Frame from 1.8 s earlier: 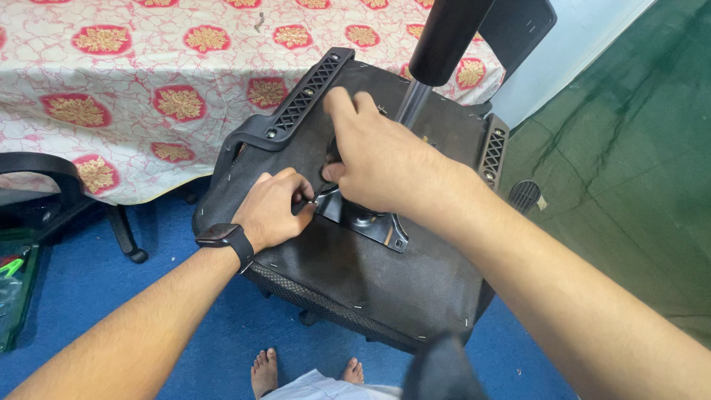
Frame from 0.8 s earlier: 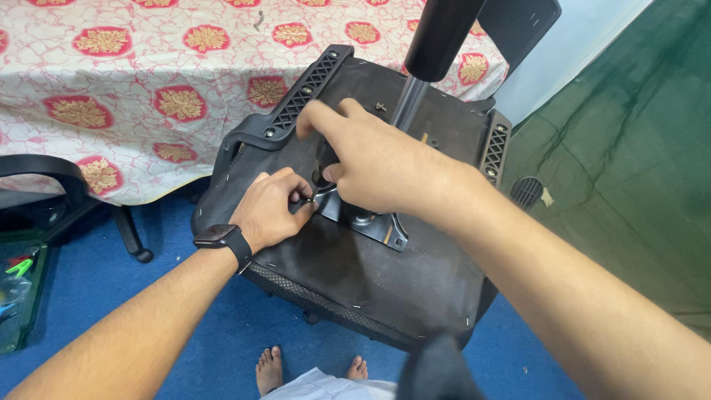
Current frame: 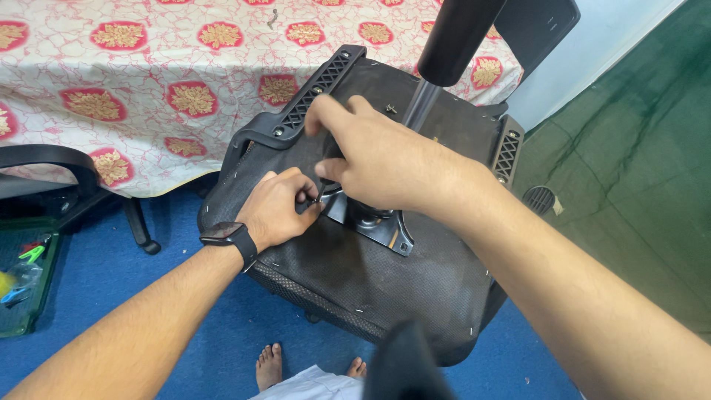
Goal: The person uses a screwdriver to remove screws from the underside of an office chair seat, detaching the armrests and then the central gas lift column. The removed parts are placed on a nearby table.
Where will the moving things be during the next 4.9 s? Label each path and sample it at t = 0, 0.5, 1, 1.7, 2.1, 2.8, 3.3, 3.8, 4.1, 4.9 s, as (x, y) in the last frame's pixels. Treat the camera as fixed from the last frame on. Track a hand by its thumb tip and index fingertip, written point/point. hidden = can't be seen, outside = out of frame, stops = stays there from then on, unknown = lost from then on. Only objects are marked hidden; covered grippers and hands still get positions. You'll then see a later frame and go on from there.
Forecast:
black-handled screwdriver: (332, 156) (333, 168) (328, 159) (335, 153) (323, 161) (328, 175) (319, 167) (321, 164) (328, 170) (500, 202)
left hand: (320, 209)/(312, 199) (321, 213)/(310, 201) (321, 211)/(311, 200) (320, 209)/(311, 200) (322, 211)/(309, 203) (321, 209)/(310, 198) (320, 209)/(309, 197) (320, 205)/(307, 197) (320, 202)/(308, 194) (401, 250)/(387, 249)
right hand: (315, 172)/(311, 128) (333, 150)/(361, 128) (332, 170)/(300, 138) (321, 169)/(325, 127) (328, 180)/(306, 163) (329, 150)/(355, 136) (322, 176)/(303, 156) (309, 171)/(330, 116) (330, 162)/(343, 148) (541, 185)/(536, 187)

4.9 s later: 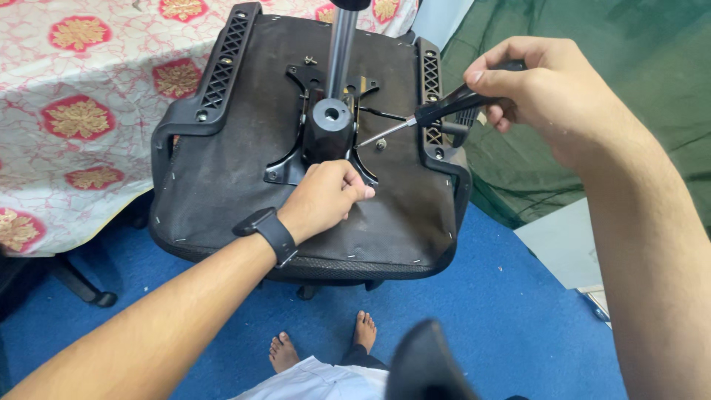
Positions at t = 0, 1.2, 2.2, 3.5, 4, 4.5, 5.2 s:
black-handled screwdriver: (444, 107) (468, 116) hidden (397, 173) (455, 227) (373, 161) (264, 95)
black office chair seat with armrests: (317, 153) (317, 153) (316, 157) (318, 157) (321, 156) (324, 160) (341, 159)
gas lift column with metal mounting plate: (336, 87) (344, 88) (341, 82) (347, 70) (334, 63) stops
left hand: (370, 191)/(357, 196) (321, 185)/(293, 162) (327, 174)/(294, 151) (296, 155)/(306, 137) (275, 144)/(275, 139) (212, 131)/(193, 105) (232, 154)/(222, 149)
right hand: (474, 77)/(471, 81) (473, 52)/(483, 64) (393, 196)/(406, 161) (397, 204)/(408, 151) (399, 202)/(414, 164) (354, 131)/(361, 104) (249, 80)/(262, 52)

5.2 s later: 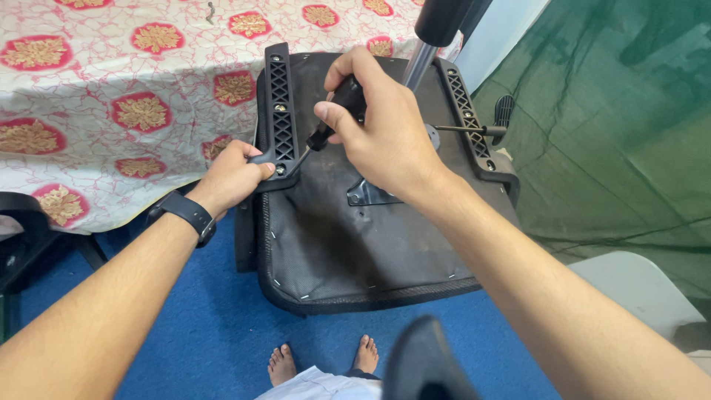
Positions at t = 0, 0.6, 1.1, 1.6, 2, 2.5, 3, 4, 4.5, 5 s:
black-handled screwdriver: (330, 122) (296, 131) (290, 139) (288, 141) (285, 140) (285, 140) (278, 131) (294, 129) (293, 135) (289, 138)
left hand: (271, 166)/(261, 161) (279, 170)/(286, 184) (278, 172)/(289, 181) (277, 175)/(286, 178) stops
right hand: (319, 107)/(335, 85) (280, 115)/(294, 89) (270, 108)/(310, 96) (270, 112)/(313, 96) (264, 120)/(293, 89) (261, 112)/(304, 88) (275, 117)/(265, 85) (286, 107)/(306, 87) (284, 118)/(304, 93) (277, 121)/(297, 94)

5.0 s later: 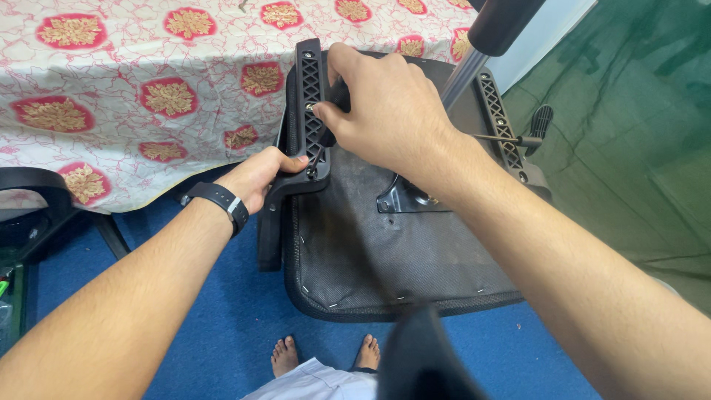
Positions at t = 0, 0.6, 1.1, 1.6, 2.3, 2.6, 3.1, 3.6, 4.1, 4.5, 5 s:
black-handled screwdriver: (331, 129) (317, 127) (318, 122) (328, 122) (339, 128) (343, 139) (350, 134) (357, 145) (358, 133) (354, 138) (364, 144)
left hand: (306, 159)/(314, 162) (305, 161)/(311, 164) (308, 161)/(316, 169) (311, 160)/(321, 167) (318, 169)/(326, 180) (319, 173)/(327, 182) (321, 174)/(330, 182) (319, 176)/(330, 184) (320, 174)/(331, 180) (321, 174)/(330, 184) (323, 180)/(335, 188)
right hand: (321, 110)/(343, 84) (306, 125)/(314, 102) (322, 126)/(303, 99) (315, 138)/(299, 64) (326, 144)/(310, 112) (346, 131)/(339, 108) (337, 135)/(320, 63) (353, 116)/(394, 87) (370, 146)/(342, 118) (387, 150)/(329, 121) (369, 141)/(360, 94)

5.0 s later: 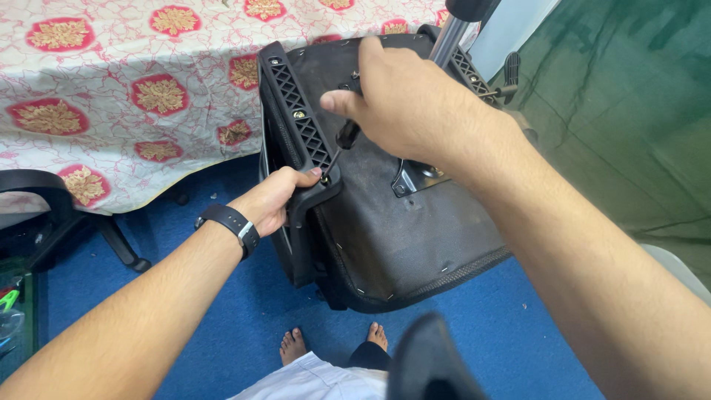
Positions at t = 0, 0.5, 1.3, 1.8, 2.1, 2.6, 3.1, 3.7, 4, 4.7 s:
left hand: (316, 173)/(328, 181) (325, 176)/(321, 190) (333, 187)/(321, 171) (326, 184)/(318, 175) (324, 177)/(316, 176) (324, 178)/(317, 177) (329, 183)/(315, 177) (330, 182)/(317, 176) (327, 191)/(315, 184) (326, 190)/(315, 182)
right hand: (354, 127)/(342, 80) (360, 137)/(332, 111) (349, 136)/(321, 88) (337, 110)/(387, 77) (323, 118)/(366, 68) (336, 123)/(342, 97) (356, 118)/(362, 89) (344, 149)/(317, 122) (340, 126)/(352, 110) (340, 128)/(338, 83)

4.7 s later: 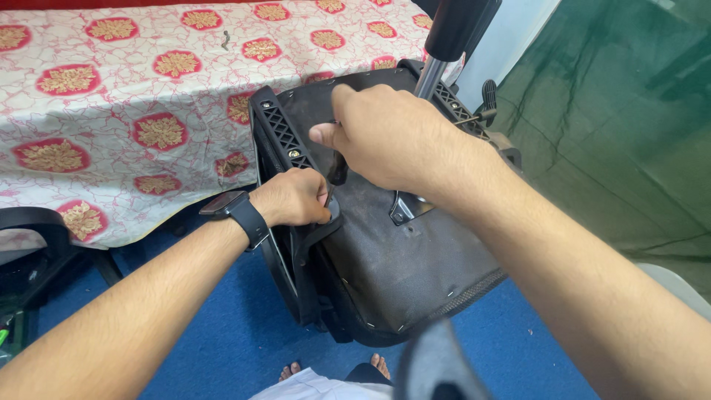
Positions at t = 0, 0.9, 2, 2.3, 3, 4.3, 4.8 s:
black-handled screwdriver: (339, 166) (336, 158) (348, 169) (365, 159) (433, 132) (404, 112) (397, 113)
black office chair seat with armrests: (387, 202) (385, 201) (384, 201) (386, 201) (401, 196) (406, 202) (407, 206)
right hand: (332, 161)/(329, 121) (328, 137)/(351, 123) (335, 153)/(367, 111) (375, 163)/(357, 146) (458, 128)/(446, 115) (420, 106)/(409, 90) (412, 105)/(402, 92)

